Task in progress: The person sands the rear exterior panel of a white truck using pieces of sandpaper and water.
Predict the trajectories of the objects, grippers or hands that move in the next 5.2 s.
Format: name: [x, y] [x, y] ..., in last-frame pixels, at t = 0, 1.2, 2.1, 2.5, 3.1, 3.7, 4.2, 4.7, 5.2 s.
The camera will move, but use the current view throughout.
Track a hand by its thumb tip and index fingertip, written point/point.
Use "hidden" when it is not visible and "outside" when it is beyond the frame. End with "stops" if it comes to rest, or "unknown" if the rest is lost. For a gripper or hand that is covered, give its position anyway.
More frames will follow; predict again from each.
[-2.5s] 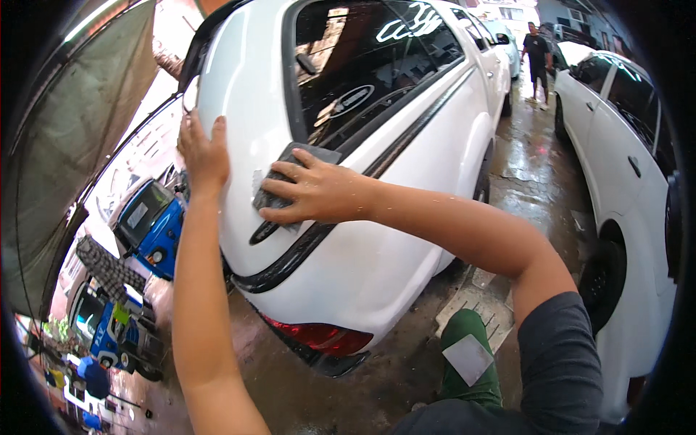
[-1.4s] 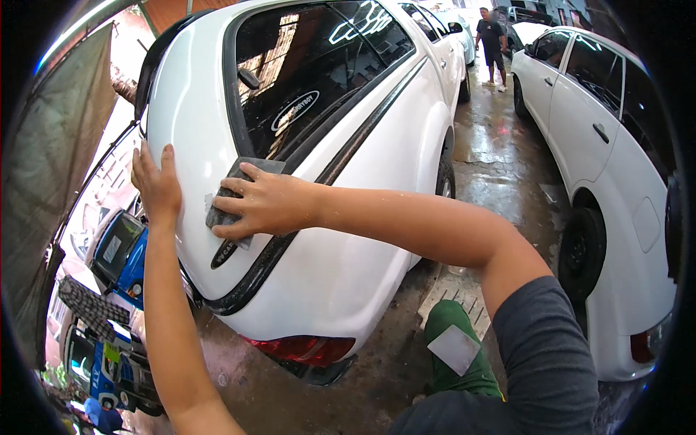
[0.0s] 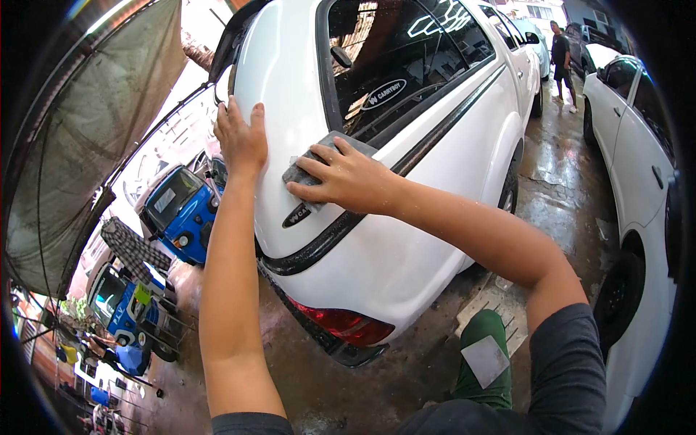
dark gray sandpaper sheet: [324, 169] [327, 175] [325, 180] [317, 177] [499, 272] [455, 329] [425, 341] [421, 350] [431, 352]
light gray sandpaper sheet: [485, 361] [485, 361] [485, 361] [485, 361] [485, 361] [485, 361] [485, 361] [485, 361] [507, 377]
left hand: [260, 106]/[229, 98] [259, 106]/[229, 99] [259, 106]/[229, 100] [258, 105]/[227, 98] [297, 166]/[261, 129] [466, 343]/[449, 308] [419, 362]/[434, 326] [409, 351]/[426, 344] [421, 353]/[432, 347]
right hand: [327, 189]/[294, 188] [323, 192]/[294, 186] [315, 193]/[291, 179] [307, 192]/[285, 176] [498, 271]/[497, 257] [454, 340]/[456, 311] [558, 314]/[541, 304] [490, 431]/[491, 429] [526, 357]/[533, 348]

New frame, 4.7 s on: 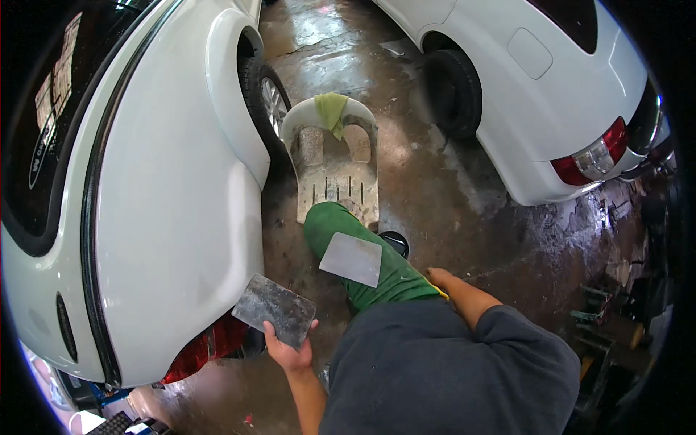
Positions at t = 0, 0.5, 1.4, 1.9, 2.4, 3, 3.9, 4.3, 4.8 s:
dark gray sandpaper sheet: [274, 310] [285, 300] [285, 327] [83, 376] [61, 322] [58, 339] [55, 322] [52, 333] [47, 325]
light gray sandpaper sheet: [351, 259] [384, 249] [422, 220] [404, 201] hidden hidden hidden hidden hidden
left hand: [264, 322]/[274, 299] [277, 310]/[284, 293] [275, 336]/[274, 321] [106, 387]/[76, 374] [79, 336]/[50, 324] [69, 344]/[44, 318] [72, 340]/[45, 314] [64, 346]/[37, 315] [62, 353]/[35, 319]
right hand: [428, 278]/[427, 275] [384, 222]/[384, 206] [406, 194]/[407, 206] [394, 193]/[402, 191] [386, 179]/[390, 176] [381, 184]/[387, 183] [391, 182]/[394, 181] [385, 184]/[390, 183] [390, 191]/[392, 189]

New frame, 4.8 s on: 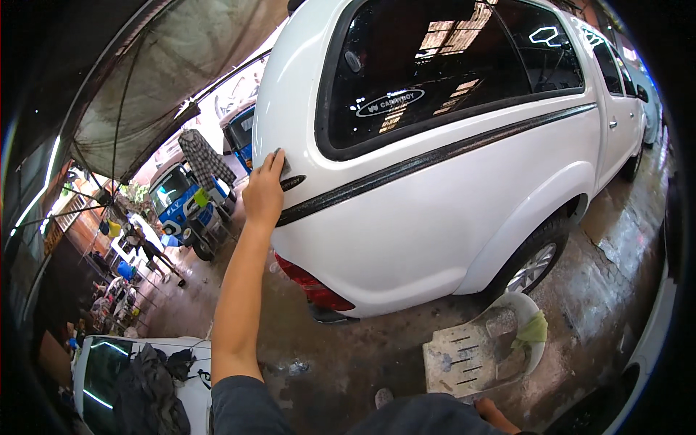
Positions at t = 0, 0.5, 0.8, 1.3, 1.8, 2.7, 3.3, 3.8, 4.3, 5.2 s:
dark gray sandpaper sheet: [278, 165] [281, 165] [241, 149] [364, 337] [378, 347] [415, 356] [430, 374] [421, 395] outside [395, 410]
light gray sandpaper sheet: hidden hidden hidden [453, 374] [398, 370] [414, 378] [320, 333] [314, 321] [326, 413] [313, 382]
left hand: [266, 181]/[277, 153] [268, 177]/[277, 151] [235, 165]/[235, 139] [350, 326]/[361, 330] [382, 352]/[390, 349] [401, 369]/[404, 359] [306, 335]/[308, 327] [305, 313]/[305, 307] [329, 402]/[336, 403] [316, 369]/[322, 368]
right hand: [471, 405]/[474, 406] [473, 402]/[476, 406] [474, 403]/[478, 408] [458, 349]/[456, 351] [390, 343]/[396, 332] [424, 355]/[424, 358] [444, 375]/[440, 375] [433, 398]/[437, 393] [416, 425]/[408, 414] [416, 407]/[401, 395]

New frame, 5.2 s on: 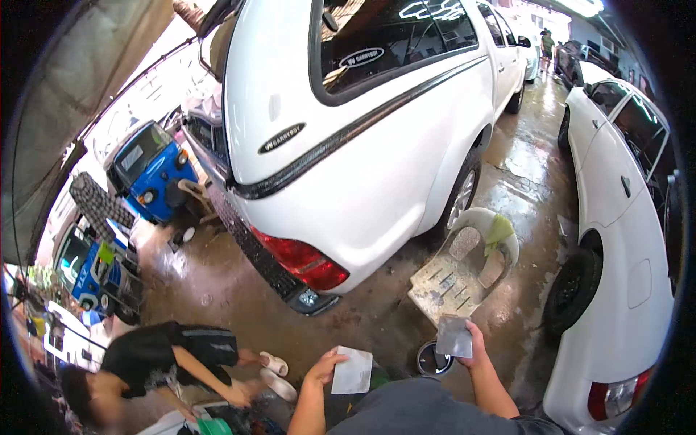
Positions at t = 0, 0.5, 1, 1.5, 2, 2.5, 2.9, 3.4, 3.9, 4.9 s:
dark gray sandpaper sheet: [455, 336] [419, 296] [409, 284] [413, 274] [406, 296] [397, 328] [365, 344] [321, 364] [273, 380] [240, 125]
light gray sandpaper sheet: [352, 371] [297, 312] [208, 279] [222, 266] [245, 265] [281, 366] outside outside hidden hidden
left hand: [348, 357]/[351, 353] [279, 288]/[288, 291] [199, 290]/[207, 275] [213, 285]/[245, 276] [238, 278]/[262, 269] [287, 369]/[290, 369] outside outside [262, 399]/[266, 392] [240, 143]/[267, 129]
right hand: [470, 320]/[449, 321] [429, 284]/[419, 283] [414, 278]/[415, 276] [415, 270]/[417, 268] [411, 293]/[409, 292] [394, 324]/[393, 320] [424, 334]/[421, 328] [353, 357]/[351, 347] [277, 385]/[279, 373] [394, 328]/[396, 312]

